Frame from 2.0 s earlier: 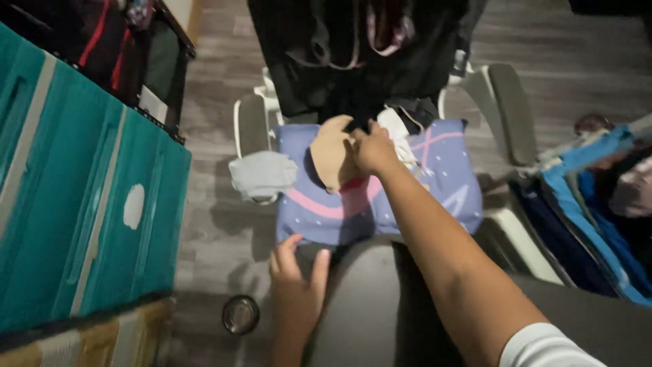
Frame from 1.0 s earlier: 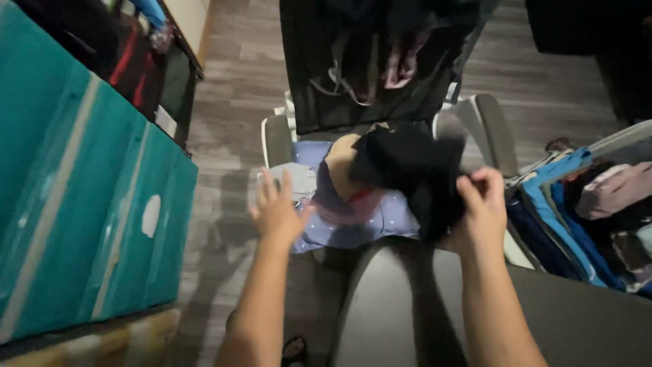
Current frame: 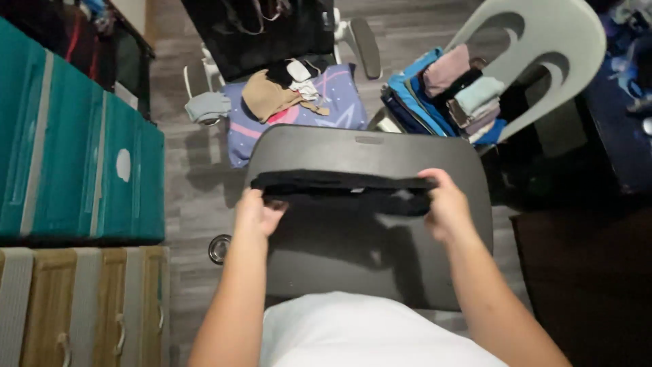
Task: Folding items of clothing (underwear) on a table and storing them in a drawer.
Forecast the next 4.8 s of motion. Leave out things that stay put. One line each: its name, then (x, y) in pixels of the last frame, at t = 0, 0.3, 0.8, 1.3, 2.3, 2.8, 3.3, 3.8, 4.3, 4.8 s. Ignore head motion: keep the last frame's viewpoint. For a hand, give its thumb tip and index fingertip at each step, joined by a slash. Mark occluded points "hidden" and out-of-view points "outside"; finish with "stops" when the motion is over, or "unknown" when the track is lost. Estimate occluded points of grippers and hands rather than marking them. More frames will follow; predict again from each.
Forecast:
black underwear briefs: (346, 194) (357, 253) (373, 184) (375, 184) (376, 224) (369, 174) (392, 48) (371, 157) (395, 143) (391, 203)
left hand: (266, 189)/(258, 180) (358, 209)/(365, 190) (287, 175)/(278, 155) (268, 169)/(280, 150) (267, 253)/(277, 249) (239, 159)/(244, 154) (252, 112)/(257, 101) (268, 151)/(272, 143) (292, 139)/(292, 127) (281, 111)/(284, 105)
right hand: (426, 200)/(419, 181) (372, 221)/(372, 192) (470, 158)/(464, 148) (486, 175)/(467, 160) (504, 170)/(492, 172) (479, 172)/(503, 168) (519, 128)/(523, 119) (492, 146)/(489, 138) (533, 136)/(558, 142) (525, 286)/(548, 283)

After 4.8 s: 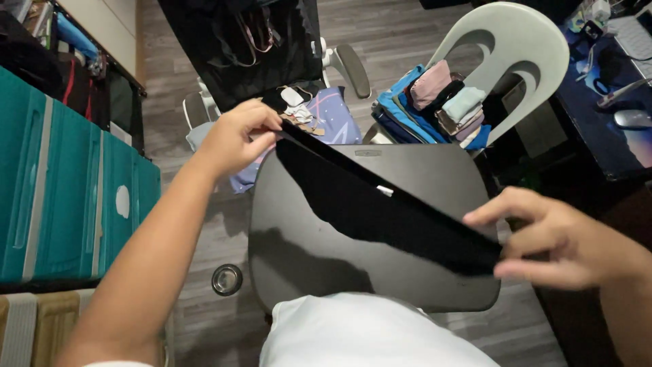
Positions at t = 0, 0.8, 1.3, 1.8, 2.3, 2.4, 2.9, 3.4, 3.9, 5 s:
black underwear briefs: (377, 211) (391, 176) (369, 189) (350, 261) (365, 234) (365, 231) (371, 242) (370, 241) (368, 239) (374, 231)
left hand: (271, 135)/(274, 129) (271, 154)/(265, 146) (265, 172)/(268, 164) (281, 219)/(276, 223) (305, 202)/(298, 202) (308, 199)/(298, 191) (340, 213)/(332, 206) (307, 204)/(301, 198) (314, 203)/(307, 202) (405, 241)/(392, 200)
right hand: (504, 278)/(525, 274) (525, 183)/(536, 176) (487, 174)/(483, 172) (427, 207)/(429, 210) (428, 191)/(435, 189) (423, 203)/(431, 199) (379, 234)/(397, 209) (378, 234)/(399, 208) (379, 234)/(400, 208) (456, 219)/(458, 206)

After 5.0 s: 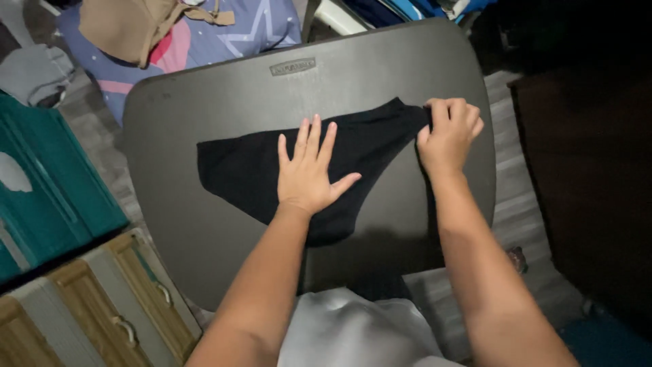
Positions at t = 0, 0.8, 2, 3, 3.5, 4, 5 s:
left hand: (357, 176)/(331, 123) (356, 176)/(332, 127) (209, 159)/(209, 163) (218, 167)/(213, 153) (230, 174)/(220, 153) (284, 174)/(272, 143) (275, 142)/(268, 127)
right hand: (427, 125)/(428, 106) (347, 247)/(351, 259) (283, 230)/(295, 185) (331, 149)/(363, 110) (267, 176)/(285, 130) (301, 150)/(299, 142) (314, 132)/(325, 132)

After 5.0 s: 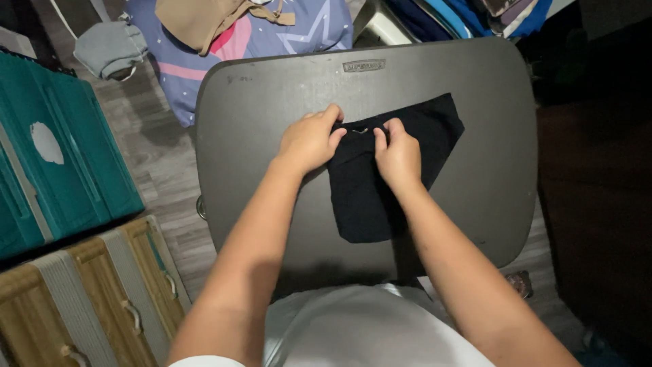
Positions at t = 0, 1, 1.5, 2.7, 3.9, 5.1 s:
black underwear briefs: (382, 168) (391, 166) (390, 169) (374, 180) (374, 183) (371, 188)
left hand: (343, 134)/(337, 119) (381, 189)/(389, 136) (379, 194)/(388, 136) (350, 138)/(343, 127) (338, 146)/(340, 140) (385, 191)/(389, 137)
right hand: (376, 129)/(386, 129) (356, 214)/(367, 209) (461, 116)/(487, 113) (384, 136)/(387, 116) (375, 145)/(380, 134) (391, 221)/(409, 208)

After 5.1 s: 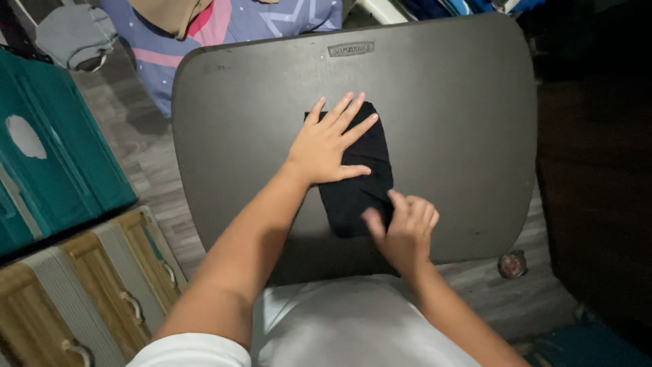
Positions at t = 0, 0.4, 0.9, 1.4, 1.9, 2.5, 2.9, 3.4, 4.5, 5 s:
black underwear briefs: (357, 171) (351, 169) (354, 173) (351, 165) (349, 170) (350, 164) (352, 162) (356, 182) (342, 171) (343, 172)
left hand: (370, 174)/(374, 116) (367, 171)/(369, 111) (366, 174)/(370, 114) (319, 151)/(313, 128) (318, 157)/(320, 143) (323, 135)/(309, 129) (313, 142)/(304, 124) (316, 167)/(322, 163) (332, 168)/(337, 156) (330, 172)/(342, 162)
right hand: (378, 204)/(396, 190) (353, 227)/(350, 219) (349, 243)/(354, 239) (363, 143)/(384, 96) (347, 121)/(352, 113) (360, 129)/(375, 92) (373, 134)/(374, 122) (393, 161)/(386, 154) (355, 161)/(349, 150) (358, 167)/(349, 149)

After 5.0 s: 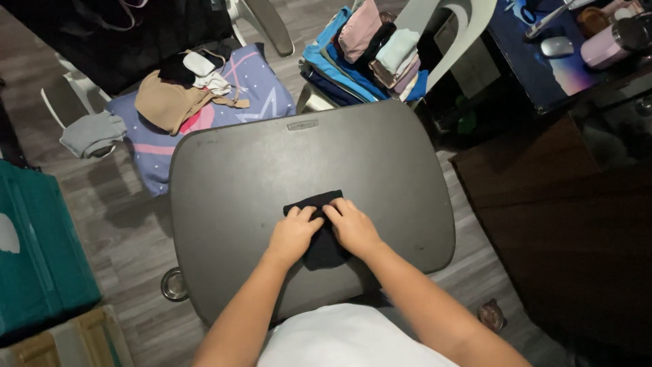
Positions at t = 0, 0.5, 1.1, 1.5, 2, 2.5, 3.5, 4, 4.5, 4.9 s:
black underwear briefs: (322, 228) (324, 228) (324, 225) (324, 219) (319, 211) (326, 209) (346, 210) (348, 202) (348, 202) (348, 208)
left hand: (311, 229)/(320, 221) (314, 223)/(325, 218) (317, 228)/(328, 223) (317, 223)/(324, 215) (316, 232)/(326, 221) (317, 217)/(313, 203) (344, 223)/(338, 211) (349, 213)/(342, 200) (337, 210)/(334, 201) (335, 218)/(339, 203)
right hand: (334, 224)/(325, 208) (332, 262)/(333, 251) (333, 252)/(321, 245) (332, 223)/(329, 215) (332, 217)/(332, 204) (334, 221)/(337, 206) (356, 211)/(357, 205) (356, 202)/(357, 196) (362, 200)/(359, 194) (362, 209)/(353, 201)

